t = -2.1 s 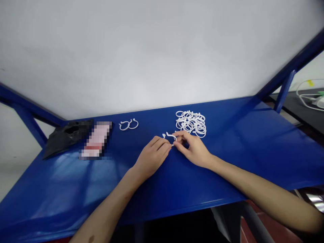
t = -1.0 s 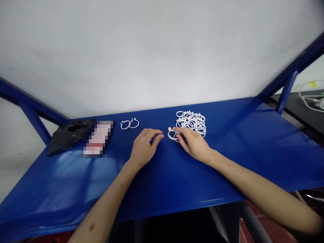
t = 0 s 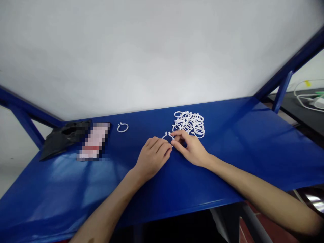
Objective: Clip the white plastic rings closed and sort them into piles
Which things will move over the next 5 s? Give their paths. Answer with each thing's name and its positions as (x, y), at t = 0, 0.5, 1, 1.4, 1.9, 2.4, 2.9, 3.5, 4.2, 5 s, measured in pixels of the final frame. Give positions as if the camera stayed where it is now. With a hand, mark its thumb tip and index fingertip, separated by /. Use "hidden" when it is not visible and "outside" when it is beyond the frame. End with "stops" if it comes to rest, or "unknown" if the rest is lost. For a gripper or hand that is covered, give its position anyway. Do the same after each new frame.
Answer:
white plastic ring: (168, 139) (168, 144) (170, 150) (191, 134) (192, 139) stops
white plastic ring: (123, 128) (123, 128) (123, 128) (127, 128) (132, 127) (166, 140) (168, 145) (170, 149) (193, 140) (193, 140)
left hand: (169, 147)/(169, 148) (165, 142)/(167, 145) (167, 149)/(168, 153) (133, 129)/(129, 123) (135, 131)/(134, 132) (170, 147)/(170, 149) (165, 140)/(168, 142) (165, 144)/(168, 150) (158, 140)/(154, 131) (158, 140)/(155, 131)
right hand: (173, 142)/(171, 135) (173, 146)/(169, 143) (175, 151)/(166, 151) (192, 128)/(187, 129) (194, 126)/(189, 127) (171, 146)/(171, 142) (175, 146)/(169, 141) (175, 150)/(169, 147) (191, 127)/(187, 125) (170, 165)/(167, 160)

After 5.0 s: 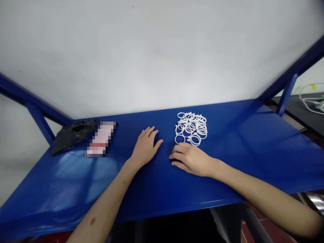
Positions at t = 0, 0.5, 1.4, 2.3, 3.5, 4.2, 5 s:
white plastic ring: (180, 139) (180, 139) (177, 137) (173, 137) (167, 141) (168, 140) (171, 142)
white plastic ring: hidden hidden hidden hidden (184, 135) (183, 136) (174, 137)
left hand: (161, 140)/(158, 131) (161, 140)/(159, 131) (161, 140)/(158, 131) (165, 141)/(165, 137) (166, 145)/(167, 148) (163, 143)/(167, 144) (168, 146)/(168, 143)
right hand: (172, 163)/(170, 160) (172, 163)/(169, 159) (181, 142)/(179, 143) (176, 141)/(175, 142) (183, 139)/(182, 140) (185, 140)/(184, 138) (173, 143)/(175, 141)

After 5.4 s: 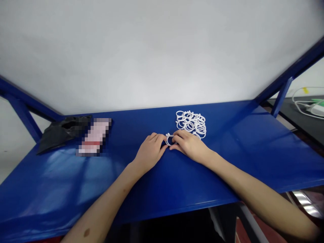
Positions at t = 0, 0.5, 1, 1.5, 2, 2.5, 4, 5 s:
white plastic ring: (170, 141) (172, 141) (171, 142) (171, 143) (149, 128) hidden (130, 132) (130, 132)
white plastic ring: hidden hidden hidden hidden (195, 140) (194, 139) (172, 140) (172, 139)
white plastic ring: hidden hidden hidden hidden (195, 142) (194, 141) (170, 142) (172, 141)
white plastic ring: (171, 140) (171, 140) (170, 141) (171, 142) (149, 127) hidden (137, 127) (137, 127)
left hand: (166, 144)/(166, 142) (167, 145)/(168, 144) (168, 146)/(167, 145) (169, 146)/(166, 151) (144, 134)/(150, 134) (146, 130)/(145, 126) (168, 146)/(165, 141) (169, 145)/(167, 139)
right hand: (169, 148)/(173, 143) (169, 150)/(173, 143) (173, 144)/(174, 146) (175, 146)/(174, 148) (189, 130)/(185, 126) (197, 144)/(196, 143) (178, 143)/(175, 145) (175, 145)/(174, 145)

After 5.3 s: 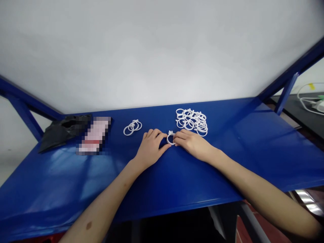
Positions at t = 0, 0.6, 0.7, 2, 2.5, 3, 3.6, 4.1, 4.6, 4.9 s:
white plastic ring: (171, 138) (172, 138) (172, 138) (164, 131) (135, 125) hidden hidden hidden hidden hidden
white plastic ring: (171, 139) (171, 141) (171, 141) (163, 133) (134, 126) hidden hidden hidden hidden hidden
white plastic ring: hidden hidden hidden hidden hidden (175, 127) (164, 137) (163, 139) stops
white plastic ring: hidden hidden hidden hidden hidden (181, 133) (176, 140) (177, 136) (171, 146) (170, 144)
left hand: (170, 143)/(167, 138) (170, 145)/(169, 139) (170, 145)/(168, 140) (163, 138)/(165, 138) (140, 131)/(136, 128) (163, 140)/(163, 136) (166, 142)/(165, 141) (168, 143)/(165, 141) (163, 140)/(168, 139) (160, 136)/(165, 134)
right hand: (176, 143)/(175, 145) (176, 145)/(175, 146) (175, 145)/(175, 146) (173, 142)/(168, 135) (193, 130)/(193, 126) (181, 137)/(182, 137) (177, 147)/(176, 145) (178, 144)/(181, 143) (175, 153)/(173, 153) (176, 149)/(173, 152)

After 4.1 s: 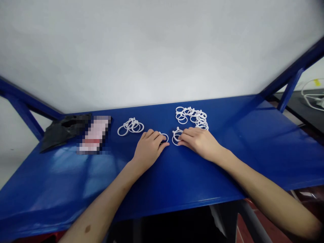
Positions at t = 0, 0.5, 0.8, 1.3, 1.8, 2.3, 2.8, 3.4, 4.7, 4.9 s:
white plastic ring: (164, 138) (161, 139) (161, 139) (161, 138) (164, 137) (165, 135) (164, 132) (137, 121) hidden hidden
white plastic ring: (178, 135) (171, 145) (170, 143) (162, 139) (165, 137) (166, 136) (165, 133) (138, 122) hidden hidden
white plastic ring: (177, 140) (178, 139) (178, 139) (178, 139) (178, 139) (178, 139) (178, 139) (178, 139) (171, 143) (171, 143)
white plastic ring: hidden hidden hidden hidden hidden hidden hidden (202, 128) (194, 134) (194, 134)
white plastic ring: hidden hidden hidden hidden hidden hidden hidden (203, 132) (192, 138) (192, 138)
left hand: (168, 142)/(166, 140) (163, 138)/(168, 138) (160, 135)/(165, 132) (156, 132)/(158, 133) (163, 141)/(164, 147) (164, 141)/(162, 146) (162, 137)/(164, 142) (140, 126)/(139, 123) (173, 149)/(171, 149) (173, 150)/(171, 149)
right hand: (178, 143)/(181, 141) (176, 152)/(174, 152) (177, 148)/(173, 151) (164, 143)/(165, 144) (168, 142)/(170, 143) (169, 140)/(171, 142) (171, 136)/(171, 140) (203, 131)/(203, 125) (193, 135)/(199, 136) (194, 134)/(198, 135)

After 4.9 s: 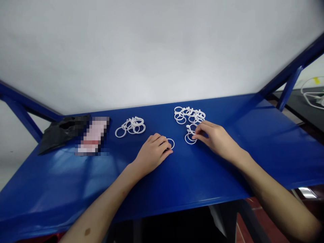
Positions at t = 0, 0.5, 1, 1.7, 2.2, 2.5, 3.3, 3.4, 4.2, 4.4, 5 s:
white plastic ring: (170, 144) (171, 142) (171, 143) (175, 145) (175, 146) (174, 147) (128, 121) hidden hidden hidden hidden
white plastic ring: (193, 134) (193, 135) (189, 138) (177, 144) (176, 145) (175, 146) (130, 121) hidden hidden hidden hidden
left hand: (172, 150)/(170, 149) (168, 147)/(171, 148) (169, 147)/(169, 139) (173, 150)/(174, 148) (174, 149)/(171, 151) (176, 151)/(170, 156) (135, 128)/(136, 128) (133, 129)/(133, 129) (160, 140)/(158, 140) (163, 144)/(162, 143) (165, 146)/(163, 145)
right hand: (193, 134)/(197, 135) (192, 140)/(192, 140) (189, 143)/(191, 143) (176, 153)/(177, 151) (178, 150)/(180, 153) (180, 151)/(181, 156) (191, 132)/(187, 131) (194, 133)/(192, 132) (183, 121)/(183, 119) (181, 125)/(182, 121) (184, 124)/(185, 122)

